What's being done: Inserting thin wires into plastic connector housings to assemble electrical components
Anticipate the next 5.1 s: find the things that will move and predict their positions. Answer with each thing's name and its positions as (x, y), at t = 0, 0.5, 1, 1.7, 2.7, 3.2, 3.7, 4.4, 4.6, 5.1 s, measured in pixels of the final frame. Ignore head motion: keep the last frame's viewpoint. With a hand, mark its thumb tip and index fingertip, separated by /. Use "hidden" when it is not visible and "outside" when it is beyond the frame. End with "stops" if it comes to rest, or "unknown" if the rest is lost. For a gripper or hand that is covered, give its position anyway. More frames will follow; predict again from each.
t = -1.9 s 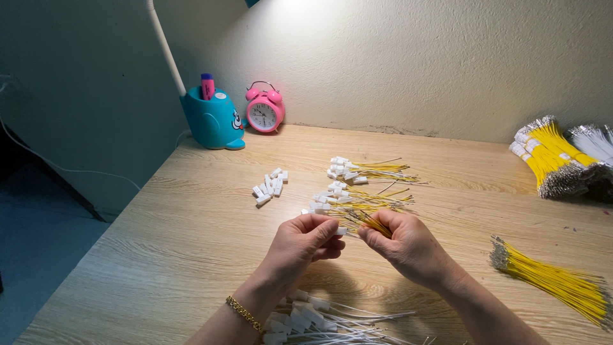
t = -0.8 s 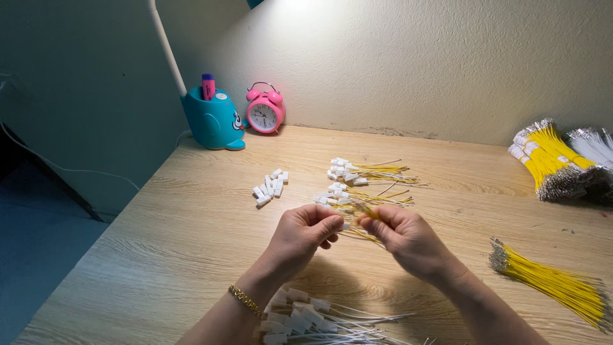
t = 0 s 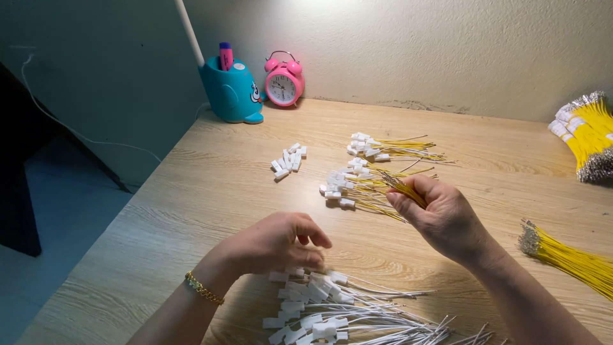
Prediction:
small bunch of yellow wires: (404, 190) (402, 197) (398, 201) (392, 202) (387, 206) (395, 185) (446, 154) (381, 201) (379, 205) (387, 201)
white connector with wire: hidden (321, 269) (338, 214) (358, 207) (367, 213) (362, 204) (347, 228) (347, 228) hidden hidden
left hand: (322, 264)/(326, 249) (320, 270)/(319, 264) (338, 218)/(341, 220) (355, 204)/(360, 201) (362, 207)/(363, 210) (362, 202)/(362, 196) (352, 246)/(349, 224) (361, 218)/(359, 218) (364, 210)/(364, 210) (362, 210)/(366, 209)
right hand: (393, 198)/(393, 201) (386, 206)/(385, 209) (382, 208)/(397, 223) (385, 209)/(398, 223) (379, 212)/(404, 223) (393, 191)/(388, 197) (437, 164)/(431, 175) (380, 210)/(389, 226) (378, 216)/(392, 232) (378, 209)/(393, 224)

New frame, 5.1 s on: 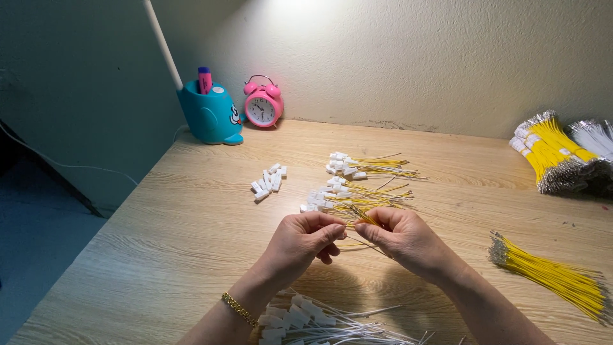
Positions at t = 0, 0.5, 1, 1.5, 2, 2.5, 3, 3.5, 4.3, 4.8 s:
small bunch of yellow wires: (366, 218) (382, 216) (379, 216) (377, 218) (368, 223) (367, 217) (380, 207) (355, 219) (368, 213) (374, 215)
white connector with wire: (343, 233) (334, 228) (335, 226) (334, 226) (339, 229) (339, 225) (317, 226) stops
left hand: (342, 228)/(346, 227) (329, 222)/(338, 215) (328, 221)/(339, 216) (327, 219)/(337, 215) (334, 223)/(343, 220) (335, 219)/(342, 217) (341, 218)/(339, 203) (338, 216)/(341, 216) (340, 221)/(343, 227) (286, 259)/(297, 241)
right hand: (358, 227)/(372, 241) (369, 225)/(372, 232) (366, 223)/(384, 236) (365, 223)/(384, 236) (358, 230)/(372, 239) (355, 223)/(372, 238) (372, 209)/(365, 219) (361, 227)/(354, 239) (358, 219)/(357, 225) (358, 228)/(358, 228)

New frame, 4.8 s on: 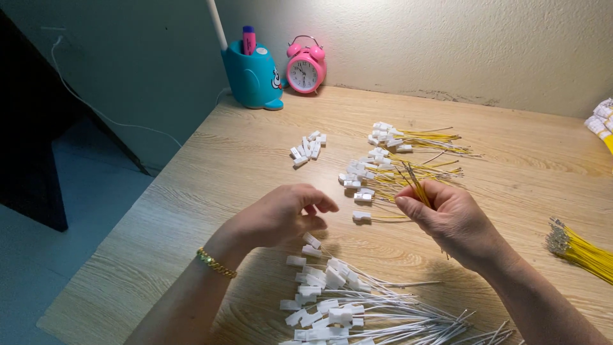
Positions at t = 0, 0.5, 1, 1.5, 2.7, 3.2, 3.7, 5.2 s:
small bunch of yellow wires: (419, 190) (414, 196) (413, 199) (413, 195) (407, 198) (402, 197) (402, 198) (403, 206)
white connector with wire: (312, 241) (315, 237) (368, 201) (369, 199) (378, 202) (377, 200) (378, 203) (347, 206)
white connector with wire: (312, 252) (312, 252) (312, 252) (312, 252) (312, 252) (312, 252) (312, 252) (340, 226)
left hand: (323, 225)/(335, 208) (313, 243)/(319, 239) (369, 205)/(372, 201) (364, 190)/(375, 199) (372, 193)/(382, 201) (371, 188)/(374, 202) (372, 191)/(374, 203) (339, 229)/(340, 227)
right hand: (400, 202)/(400, 201) (396, 206)/(394, 205) (397, 205)/(414, 221) (401, 201)/(420, 217) (397, 203)/(407, 214) (401, 202)/(399, 199) (398, 205)/(402, 205) (389, 210)/(408, 226)

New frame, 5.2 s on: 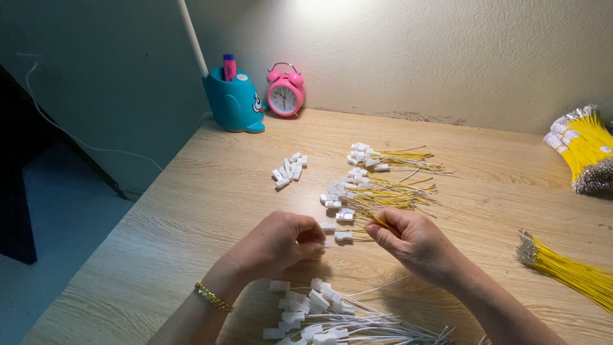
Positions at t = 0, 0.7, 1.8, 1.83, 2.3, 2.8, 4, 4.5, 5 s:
small bunch of yellow wires: (382, 223) (399, 209) (396, 207) (397, 207) (385, 214) (378, 212) (368, 215) stops
white connector with wire: (322, 246) (350, 218) (354, 214) (355, 215) (359, 220) (362, 219) (337, 223) stops
white connector with wire: (279, 286) (279, 286) (279, 286) (279, 286) hidden hidden (285, 273) (284, 271) (306, 226)
left hand: (321, 249)/(322, 247) (348, 211)/(351, 215) (348, 215)/(353, 209) (349, 215)/(353, 210) (354, 218)/(356, 215) (356, 217)/(360, 210) (286, 273)/(289, 271) (286, 273)/(286, 270) (304, 231)/(313, 225)
right hand: (368, 228)/(388, 243) (382, 217)/(386, 227) (384, 213)/(396, 227) (384, 214)/(397, 228) (377, 221)/(394, 233) (374, 220)/(376, 219) (369, 224)/(367, 225) (369, 225)/(364, 231) (371, 224)/(367, 224)

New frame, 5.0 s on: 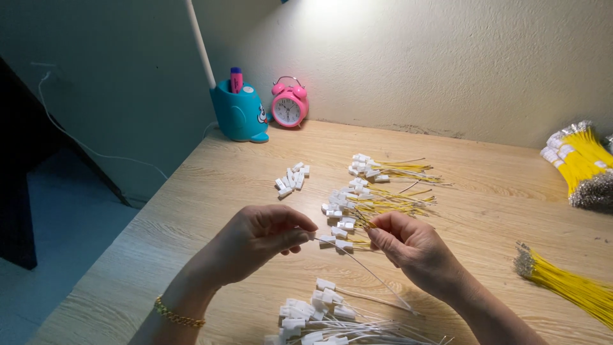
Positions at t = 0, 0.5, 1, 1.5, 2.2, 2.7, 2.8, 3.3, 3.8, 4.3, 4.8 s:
small bunch of yellow wires: (366, 221) (368, 225) (393, 222) (391, 226) (380, 228) (392, 206) (406, 194) (378, 205) (370, 223) (368, 228) (365, 230)
white connector with wire: (309, 235) (355, 233) (356, 225) (355, 226) (363, 232) (353, 216) (342, 212) hidden hidden hidden hidden
white connector with wire: (326, 285) (326, 285) (326, 285) (326, 285) (326, 285) (326, 285) (326, 285) (326, 285) (339, 273) (339, 256) (350, 236)
left hand: (308, 239)/(316, 233) (360, 230)/(360, 233) (353, 224)/(354, 216) (349, 222)/(355, 217) (358, 229)/(358, 226) (355, 216)/(354, 206) (342, 215)/(344, 205) (309, 285)/(328, 273) (325, 274)/(331, 275) (335, 260)/(329, 256) (340, 234)/(351, 229)
right hand: (372, 234)/(368, 234) (374, 234)/(374, 241) (381, 229)/(386, 237) (383, 232)/(387, 239) (379, 235)/(382, 238) (390, 208)/(383, 206) (401, 199)/(396, 193) (384, 217)/(380, 218) (374, 233)/(370, 235) (372, 236)/(371, 243) (369, 239)/(365, 244)

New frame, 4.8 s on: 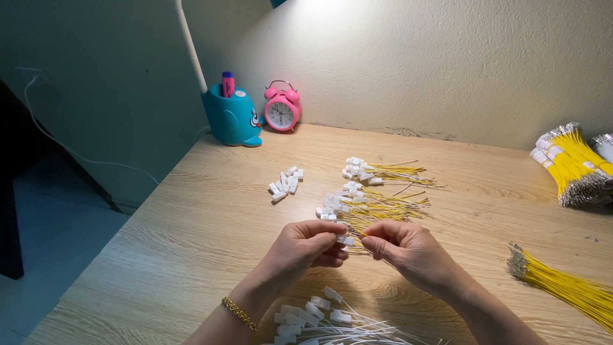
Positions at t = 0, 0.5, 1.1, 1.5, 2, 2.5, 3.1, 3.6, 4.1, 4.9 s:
small bunch of yellow wires: (360, 233) (358, 238) (381, 230) (384, 227) (381, 228) (383, 226) (381, 229) (381, 228) (384, 227) (377, 232)
left hand: (335, 237)/(346, 232) (351, 241)/(352, 244) (342, 232)/(346, 230) (341, 232)/(347, 230) (341, 233)/(345, 229) (337, 229)/(345, 228) (341, 229)/(347, 231) (340, 230)/(346, 230) (336, 229)/(344, 228) (342, 232)/(345, 232)
right hand: (364, 242)/(360, 247) (360, 248)/(361, 255) (367, 238)/(369, 247) (371, 237)/(375, 249) (368, 237)/(370, 246) (370, 235)/(376, 246) (367, 238)/(370, 247) stops

